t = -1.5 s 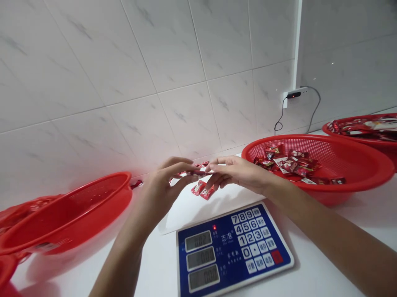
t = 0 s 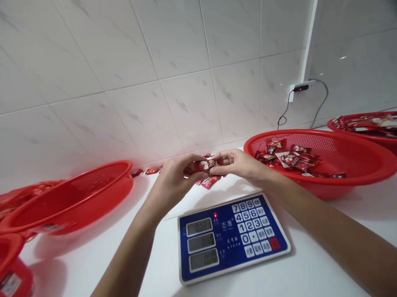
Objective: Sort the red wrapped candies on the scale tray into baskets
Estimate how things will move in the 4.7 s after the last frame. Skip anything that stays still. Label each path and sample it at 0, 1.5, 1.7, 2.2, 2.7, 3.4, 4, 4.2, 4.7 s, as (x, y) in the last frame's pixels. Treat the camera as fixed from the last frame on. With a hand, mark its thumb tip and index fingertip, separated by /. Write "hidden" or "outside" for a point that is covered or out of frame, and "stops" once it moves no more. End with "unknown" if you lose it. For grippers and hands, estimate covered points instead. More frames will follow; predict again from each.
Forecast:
dark red packet with white lettering: (207, 165) (209, 186) stops
long gold packet: hidden hidden (294, 160) (202, 154) (204, 173) (200, 166) (189, 167) (195, 166) (202, 164)
dark red packet with round white label: hidden hidden hidden (215, 135) (225, 155) (230, 152) (226, 156) (228, 154) (229, 153)
left hand: (207, 173)/(209, 164) (194, 172)/(193, 166) (192, 165)/(191, 164) (208, 157)/(212, 162) (204, 172)/(201, 182) (202, 166)/(199, 179) (188, 169)/(185, 171) (195, 169)/(191, 172) (200, 172)/(198, 173)
right hand: (206, 173)/(204, 167) (291, 169)/(288, 165) (270, 146)/(273, 139) (191, 139)/(205, 134) (206, 165)/(210, 162) (210, 160)/(212, 161) (207, 159)/(202, 157) (207, 159)/(211, 159) (213, 157)/(214, 156)

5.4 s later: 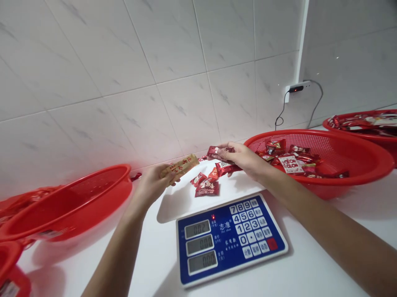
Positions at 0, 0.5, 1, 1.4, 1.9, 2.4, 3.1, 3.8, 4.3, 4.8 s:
long gold packet: (181, 167) (181, 173) (182, 182) stops
dark red packet with round white label: (220, 152) (207, 165) (205, 165) (200, 166) (207, 169) (207, 174) (207, 177) (198, 168) (204, 172) (184, 176)
dark red packet with white label: (228, 168) (222, 182) (226, 177) (228, 175) (223, 179) (223, 176) (221, 187) (217, 183) (218, 184) (217, 166)
left hand: (179, 172)/(180, 173) (203, 173)/(201, 165) (204, 175)/(205, 163) (197, 165)/(199, 170) (203, 169)/(200, 178) (213, 183)/(204, 183) (215, 181)/(209, 186) (205, 175)/(198, 176) (210, 174)/(201, 183) (190, 177)/(183, 182)
right hand: (214, 151)/(213, 150) (201, 167)/(203, 169) (205, 163)/(204, 170) (208, 143)/(206, 164) (199, 164)/(205, 172) (200, 164)/(210, 168) (197, 162)/(205, 180) (197, 168)/(199, 176) (196, 167)/(205, 177) (214, 164)/(208, 154)

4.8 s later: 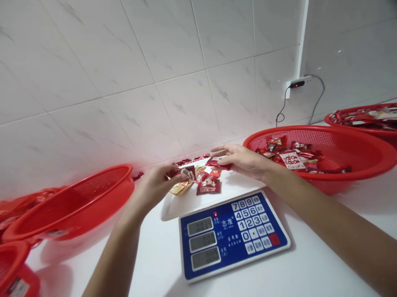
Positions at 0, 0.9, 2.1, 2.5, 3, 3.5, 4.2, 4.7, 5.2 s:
dark red packet with round white label: (185, 174) hidden hidden (183, 189) stops
dark red packet with white label: (218, 163) (205, 172) (205, 171) (182, 158) (207, 175) stops
red packet with checkered ends: hidden hidden hidden hidden hidden hidden (187, 153) (183, 161) (191, 166)
red packet with black character: hidden hidden hidden hidden hidden hidden (208, 161) (223, 168) (222, 181)
left hand: (191, 175)/(184, 180) (207, 174)/(199, 180) (206, 171)/(200, 179) (183, 159)/(181, 165) (191, 168)/(192, 164) (175, 159)/(177, 162) (192, 161)/(194, 162) (184, 157)/(180, 163) (199, 169)/(193, 175)
right hand: (215, 161)/(209, 152) (202, 173)/(204, 170) (206, 174)/(204, 165) (212, 150)/(213, 146) unknown

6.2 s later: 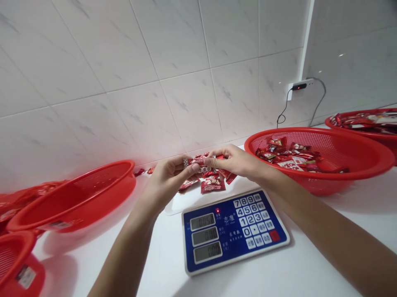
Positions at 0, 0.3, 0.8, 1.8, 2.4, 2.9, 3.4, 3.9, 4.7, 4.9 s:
red packet with checkered ends: (199, 164) (199, 164) (198, 165) (193, 182) stops
red packet with black character: (227, 173) (226, 173) (229, 176) (203, 157) (202, 155) (205, 159) (203, 164) (203, 157) (228, 125) (273, 98)
left hand: (207, 164)/(201, 170) (204, 162)/(200, 170) (195, 164)/(194, 165) (208, 164)/(204, 173) (199, 163)/(198, 164) (202, 162)/(195, 155) (204, 168)/(197, 177) (203, 163)/(203, 173) (197, 158)/(197, 165) (191, 158)/(188, 156)
right hand: (196, 165)/(201, 169) (197, 162)/(198, 167) (202, 166)/(206, 172) (199, 159)/(195, 150) (201, 154)/(200, 153) (207, 159)/(204, 147) (201, 162)/(203, 164) (203, 156)/(208, 157) (230, 124)/(232, 126) (275, 96)/(278, 96)

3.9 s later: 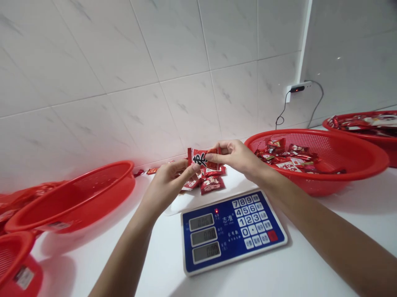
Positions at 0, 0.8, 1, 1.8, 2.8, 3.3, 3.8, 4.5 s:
dark red packet with white lettering: (212, 184) (212, 184) (212, 184) (214, 180) (194, 172) hidden hidden hidden
dark red packet with white label: (215, 172) (215, 172) (215, 172) (218, 169) (198, 161) hidden hidden hidden
red packet with black character: (202, 158) (227, 127) (272, 100) (278, 104) (237, 135) (221, 156) (214, 161) (208, 155)
left hand: (203, 164)/(202, 174) (197, 159)/(196, 166) (191, 159)/(188, 158) (224, 173)/(218, 170) (202, 165)/(203, 163) unknown
right hand: (203, 157)/(207, 158) (229, 126)/(231, 128) (273, 99)/(275, 99) (278, 103)/(283, 102) (237, 133)/(238, 135) (222, 152)/(225, 154) (215, 157)/(219, 159) (211, 151)/(210, 154)

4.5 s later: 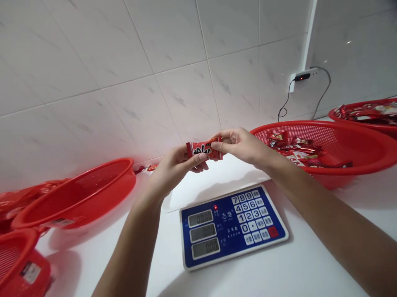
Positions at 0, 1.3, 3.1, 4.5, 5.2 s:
red packet with black character: (204, 150) (205, 168) stops
left hand: (213, 154)/(210, 158) (170, 143)/(170, 154) (191, 153)/(189, 165) (196, 160)/(195, 168) (201, 140)/(197, 133)
right hand: (207, 145)/(206, 149) (299, 166)/(281, 158) (281, 168)/(293, 168) (299, 176)/(279, 173) (197, 139)/(202, 141)

